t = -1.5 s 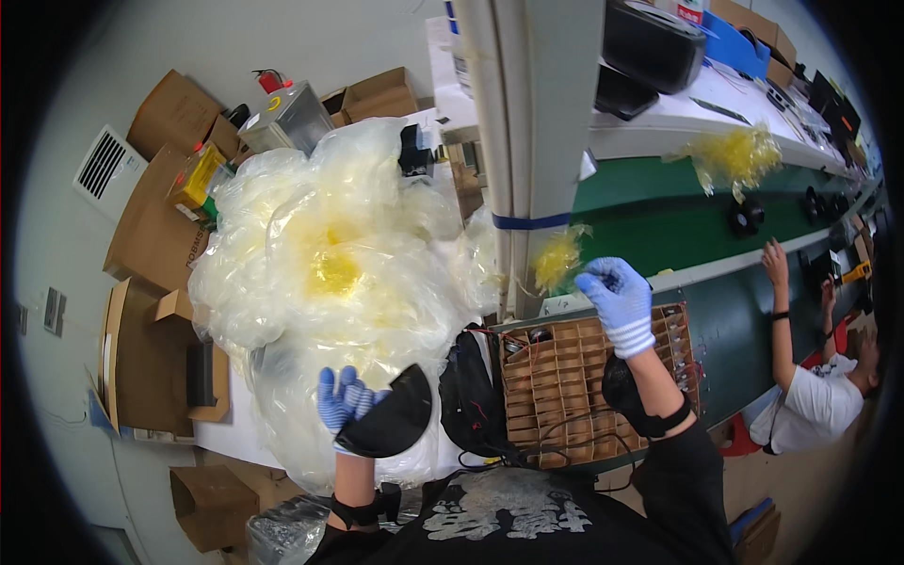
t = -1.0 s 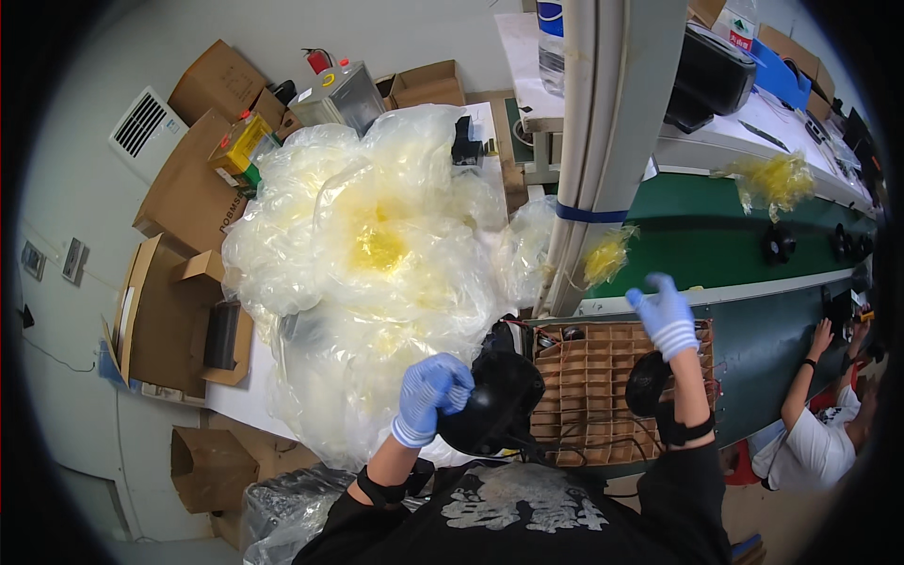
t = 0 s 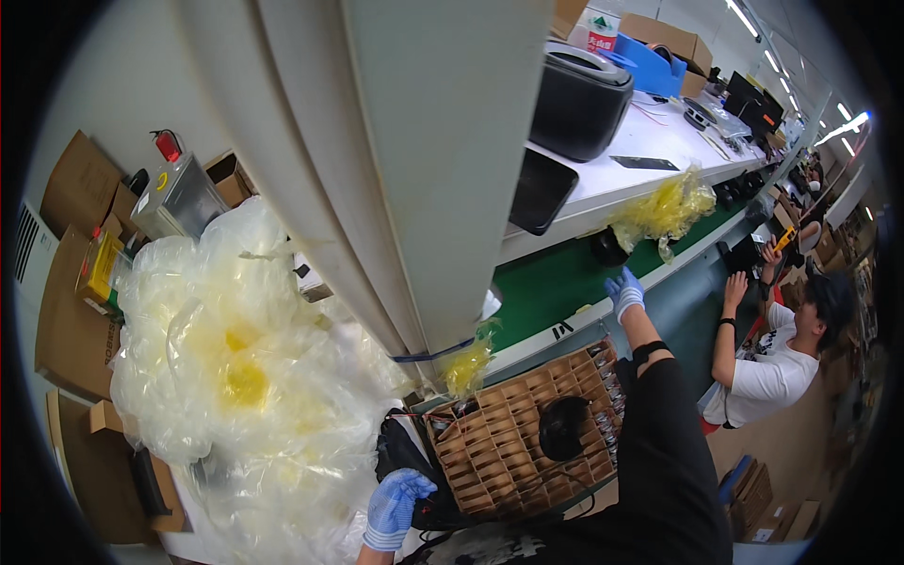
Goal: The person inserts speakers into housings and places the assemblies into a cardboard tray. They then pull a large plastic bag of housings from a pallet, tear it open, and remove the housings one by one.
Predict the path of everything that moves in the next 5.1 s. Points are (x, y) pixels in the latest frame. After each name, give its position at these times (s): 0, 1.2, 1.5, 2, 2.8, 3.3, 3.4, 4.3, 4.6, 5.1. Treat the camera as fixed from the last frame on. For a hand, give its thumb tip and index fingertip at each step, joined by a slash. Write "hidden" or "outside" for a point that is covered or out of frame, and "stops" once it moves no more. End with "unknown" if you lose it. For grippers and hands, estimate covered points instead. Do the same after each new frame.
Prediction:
black plastic speaker housing: (562, 427) (483, 550) (448, 534) (440, 527) (448, 537) (447, 534) (446, 534) (416, 540) (416, 542) (448, 537)
small speaker with red wires: hidden hidden hidden (614, 399) (598, 445) (523, 442) (523, 442) outside outside outside
left hand: (395, 488)/(412, 474) (427, 511)/(455, 497) (413, 516)/(458, 498) (406, 510)/(455, 495) (412, 519)/(458, 501) unknown
right hand: (620, 269)/(618, 271) outside (603, 403)/(603, 401) (612, 387)/(616, 392) (637, 423)/(624, 414) (565, 430)/(567, 411) (547, 442)/(553, 418) outside outside outside/(470, 564)

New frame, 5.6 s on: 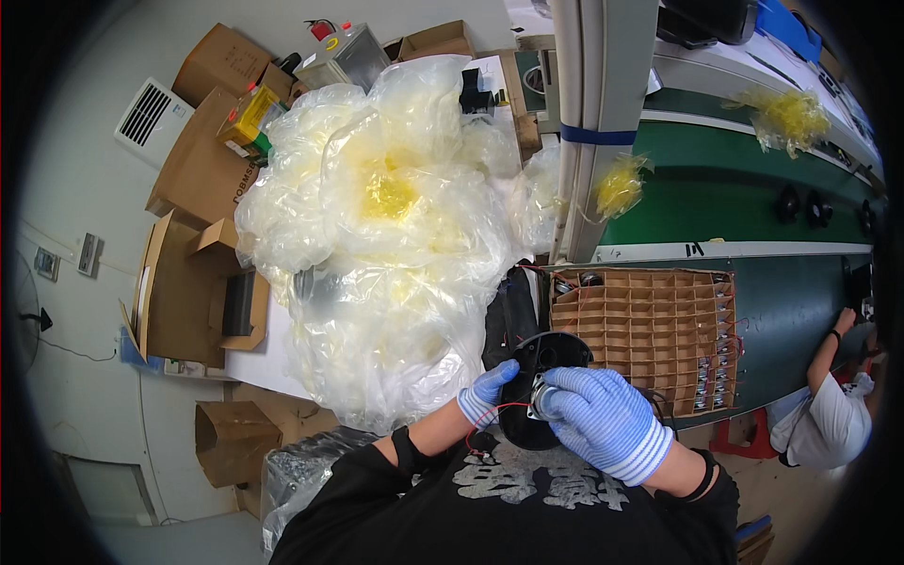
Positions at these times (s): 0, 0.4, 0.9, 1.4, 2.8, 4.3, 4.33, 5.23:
black plastic speaker housing: (540, 388) (540, 391) (541, 393) (542, 391) (536, 389) hidden hidden (758, 206)
small speaker with red wires: (544, 401) (546, 396) (548, 398) (548, 397) (553, 378) hidden hidden (754, 212)
left hand: (512, 358)/(553, 353) (512, 360)/(555, 356) (512, 363)/(554, 355) (515, 361)/(554, 350) (512, 351)/(557, 344) (415, 339)/(413, 340) (411, 340)/(405, 339) (368, 271)/(382, 243)
right hand: (559, 422)/(552, 404) (553, 415)/(548, 400) (553, 417)/(547, 401) (557, 418)/(553, 399) (563, 409)/(565, 389) (708, 186)/(705, 181) (708, 183)/(705, 178) (748, 291)/(742, 286)

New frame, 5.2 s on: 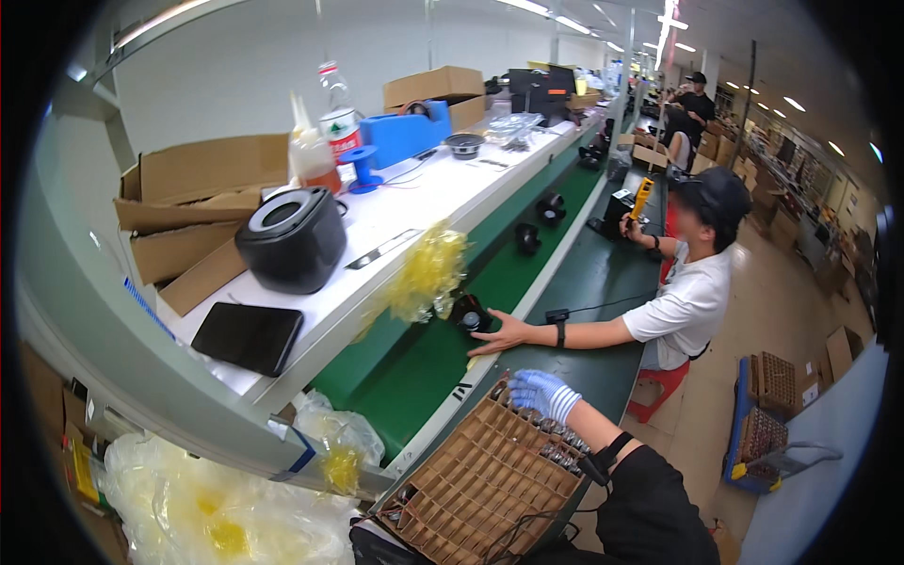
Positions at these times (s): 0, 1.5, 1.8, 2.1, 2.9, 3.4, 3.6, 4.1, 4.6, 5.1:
black plastic speaker housing: hidden outside outside outside (357, 560) outside outside (430, 528) (454, 428) (483, 496)
left hand: outside outside outside outside outside/(309, 557) outside outside outside outside outside
right hand: (521, 377)/(513, 377) outside outside outside (372, 486)/(376, 479) (392, 538)/(383, 524) outside (444, 527)/(389, 516) (468, 417)/(446, 409) (458, 523)/(432, 492)

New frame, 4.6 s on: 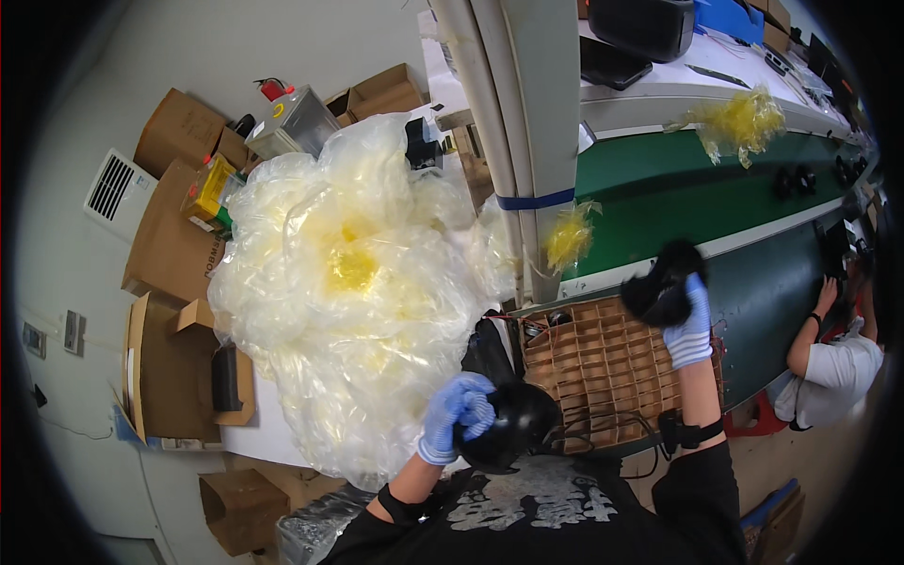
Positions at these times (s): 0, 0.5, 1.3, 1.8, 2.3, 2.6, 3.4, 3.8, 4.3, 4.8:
black plastic speaker housing: (661, 287) (628, 366) (628, 366) (628, 366) (628, 366) (628, 366) (618, 365) (533, 427) (480, 439) (487, 436)
black plastic speaker housing: (506, 425) (489, 455) (332, 372) (385, 436) (533, 465) (628, 338) (763, 190) stops
strip of yellowish clear tape: hidden (556, 389) (558, 361) (573, 248) hidden hidden hidden hidden hidden hidden
left hand: (459, 395)/(488, 389) (415, 374)/(456, 376) (290, 380)/(303, 360) (327, 394)/(353, 393) (509, 399)/(534, 402) (477, 373)/(496, 353) (466, 383)/(477, 371) (506, 397)/(537, 392) (465, 412)/(505, 415) (460, 402)/(517, 422)
right hand: (690, 282)/(670, 264) (617, 366)/(620, 322) (575, 353)/(583, 350) (588, 250)/(609, 254) (552, 443)/(531, 426) (637, 339)/(628, 327) (632, 366)/(636, 341) (570, 420)/(554, 388) (683, 369)/(687, 366) (670, 360)/(676, 356)

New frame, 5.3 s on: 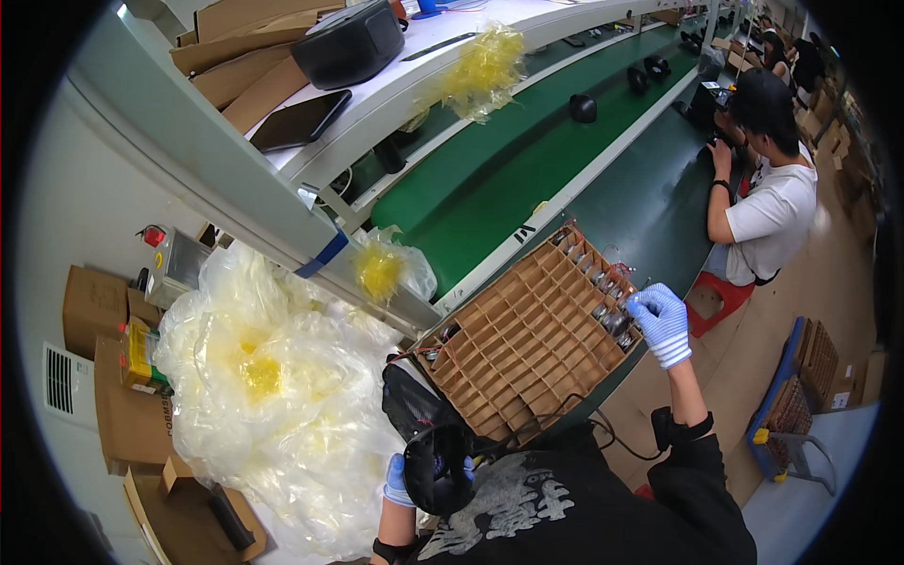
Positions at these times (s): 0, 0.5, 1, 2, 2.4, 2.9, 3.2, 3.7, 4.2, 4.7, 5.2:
black plastic speaker housing: (438, 470) (442, 478) (445, 477) (405, 457) (408, 459) (442, 457) (445, 457) (442, 454) (439, 448) (474, 382) (535, 185)
small speaker with red wires: (617, 323) (527, 364) (522, 346) (504, 523) (505, 520) (435, 469) (436, 459) (435, 456) (442, 446) (475, 387) (511, 291)
left hand: (387, 452)/(456, 443) (403, 465)/(450, 443) (411, 467)/(440, 447) (360, 458)/(411, 424) (360, 459)/(418, 422) (394, 458)/(438, 425) (397, 455)/(439, 423) (395, 452)/(435, 421) (391, 443)/(442, 411) (400, 413)/(450, 396) (364, 496)/(359, 496)
right hand: (631, 306)/(635, 304) (548, 337)/(545, 326) (553, 347)/(561, 339) (524, 527)/(513, 520) (522, 523)/(483, 519) (452, 488)/(444, 471) (452, 477)/(436, 462) (455, 476)/(438, 458) (436, 425)/(429, 404) (485, 346)/(480, 341) (536, 172)/(528, 176)

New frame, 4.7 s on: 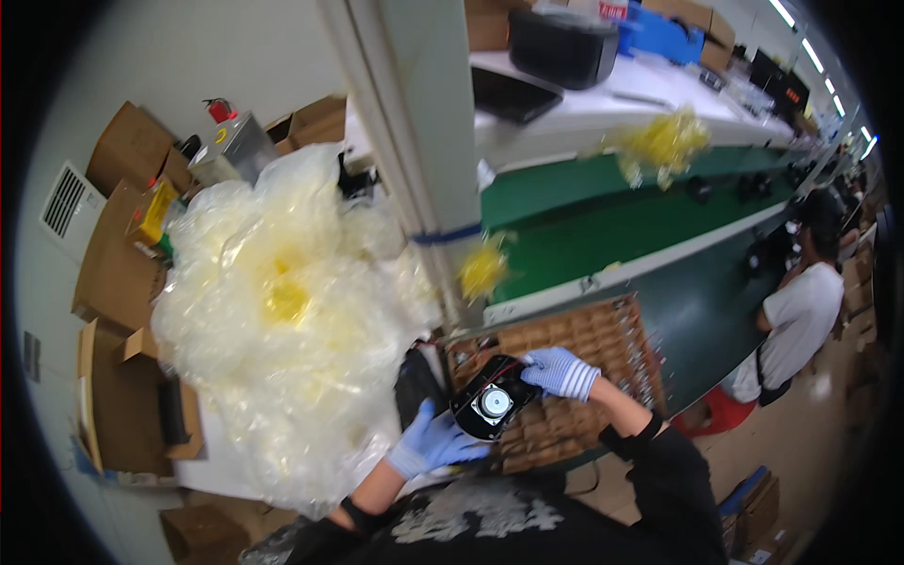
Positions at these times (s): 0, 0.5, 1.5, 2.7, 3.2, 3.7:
black plastic speaker housing: (494, 397) (616, 242) (638, 230) stops
small speaker with red wires: (494, 403) (563, 331) (639, 232) stops
large clear plastic bag: (299, 424) (299, 424) (281, 422) (211, 354) (286, 403) (271, 321)
left hand: (422, 399)/(474, 403) (331, 454)/(323, 450) (262, 415)/(271, 419) (175, 270)/(179, 285) (353, 431)/(324, 405) (307, 358)/(310, 331)
right hand: (526, 372)/(520, 364) (626, 233)/(615, 232) (651, 267)/(639, 268) (613, 300)/(600, 300) (552, 340)/(543, 336) (591, 357)/(587, 353)

